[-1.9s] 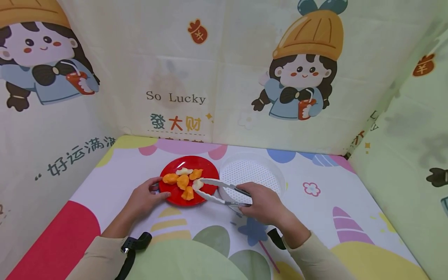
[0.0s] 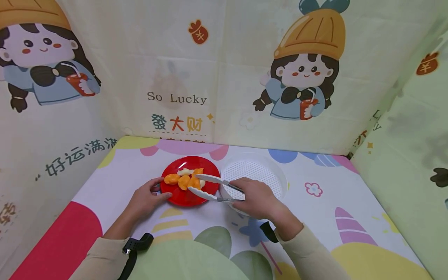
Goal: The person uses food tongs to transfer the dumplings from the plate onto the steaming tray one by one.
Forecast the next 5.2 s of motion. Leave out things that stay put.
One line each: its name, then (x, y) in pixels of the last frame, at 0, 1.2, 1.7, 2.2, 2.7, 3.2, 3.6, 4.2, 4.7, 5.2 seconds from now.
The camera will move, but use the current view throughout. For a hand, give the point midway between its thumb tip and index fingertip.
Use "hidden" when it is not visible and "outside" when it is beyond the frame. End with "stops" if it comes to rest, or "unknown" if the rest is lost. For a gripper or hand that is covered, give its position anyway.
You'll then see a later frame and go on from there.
metal tongs with white tips: (222, 191) (283, 178) (284, 178) (285, 178) (289, 177) (275, 176) (246, 184) (223, 186) (219, 189) (218, 188)
orange dumpling: (195, 183) (264, 166) (265, 168) (268, 169) (271, 169) (271, 174) stops
right hand: (230, 197) (293, 184) (294, 185) (296, 184) (300, 184) (286, 183) (257, 189) (232, 192) (225, 195) (225, 195)

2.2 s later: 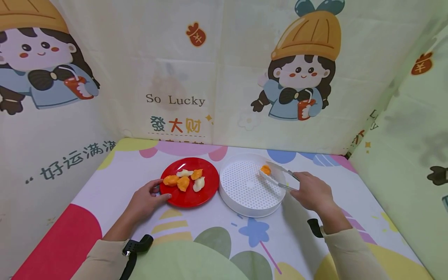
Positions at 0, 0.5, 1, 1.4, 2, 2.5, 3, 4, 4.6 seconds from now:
metal tongs with white tips: (283, 178) (287, 177) (274, 176) (245, 184) (222, 186) (218, 190) (217, 188) (262, 174) (269, 170)
white dumpling: (199, 184) (199, 184) (199, 184) (199, 184) (199, 184) (196, 188) (200, 185) (246, 163) (256, 163)
right hand: (294, 184) (298, 184) (285, 183) (256, 189) (231, 192) (224, 196) (224, 196) (271, 180) (278, 179)

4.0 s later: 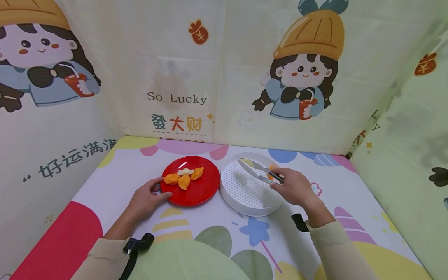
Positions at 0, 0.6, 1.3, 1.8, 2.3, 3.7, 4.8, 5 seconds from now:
metal tongs with white tips: (263, 173) (270, 170) (271, 172) (276, 171) (279, 169) (211, 187) (213, 188) (215, 187)
white dumpling: (248, 163) (258, 162) (262, 165) stops
right hand: (272, 180) (280, 178) (281, 179) (285, 178) (290, 177) (220, 195) stops

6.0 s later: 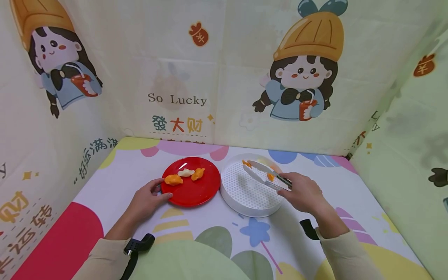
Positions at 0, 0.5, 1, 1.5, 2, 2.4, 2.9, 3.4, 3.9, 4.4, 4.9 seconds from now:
metal tongs with white tips: (269, 177) (278, 182) (268, 175) (266, 170) (266, 170) (264, 169) (241, 173) (222, 175) (218, 178) (218, 187) (218, 179)
orange dumpling: (247, 163) (258, 169) (252, 165) stops
right hand: (280, 185) (288, 191) (279, 183) (277, 179) (275, 178) (274, 177) (252, 179) (230, 183) (225, 187) (227, 194) (226, 189)

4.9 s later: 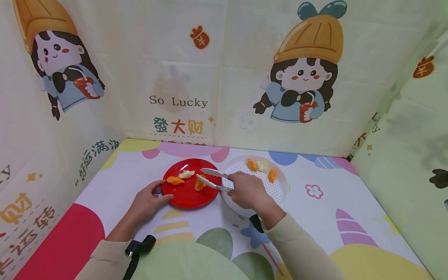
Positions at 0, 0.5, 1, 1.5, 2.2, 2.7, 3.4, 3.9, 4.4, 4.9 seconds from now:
metal tongs with white tips: (219, 180) (214, 183) (213, 189) (217, 185) (256, 170) (260, 172) (259, 172) (259, 171) (260, 169) (240, 170)
orange dumpling: (199, 184) (199, 184) (193, 183) (197, 177) (237, 158) (243, 161) stops
right hand: (227, 191) (221, 192) (219, 198) (224, 194) (266, 177) (270, 180) (270, 180) (268, 179) (268, 179) (250, 179)

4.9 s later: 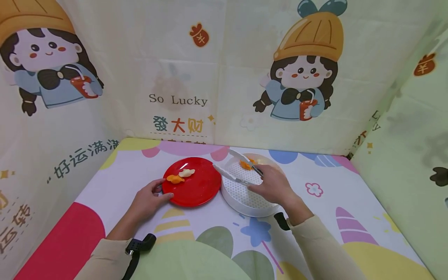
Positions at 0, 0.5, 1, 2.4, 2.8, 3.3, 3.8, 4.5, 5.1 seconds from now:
metal tongs with white tips: (241, 170) (219, 174) (209, 173) (217, 184) (218, 181) (238, 171) (263, 173) (261, 177) (257, 174)
white dumpling: (186, 173) (186, 173) (186, 173) (190, 178) (191, 176) (209, 161) (237, 161) (239, 166) (240, 166)
right hand: (251, 179) (228, 185) (216, 182) (225, 193) (226, 190) (247, 180) (272, 182) (270, 187) (266, 183)

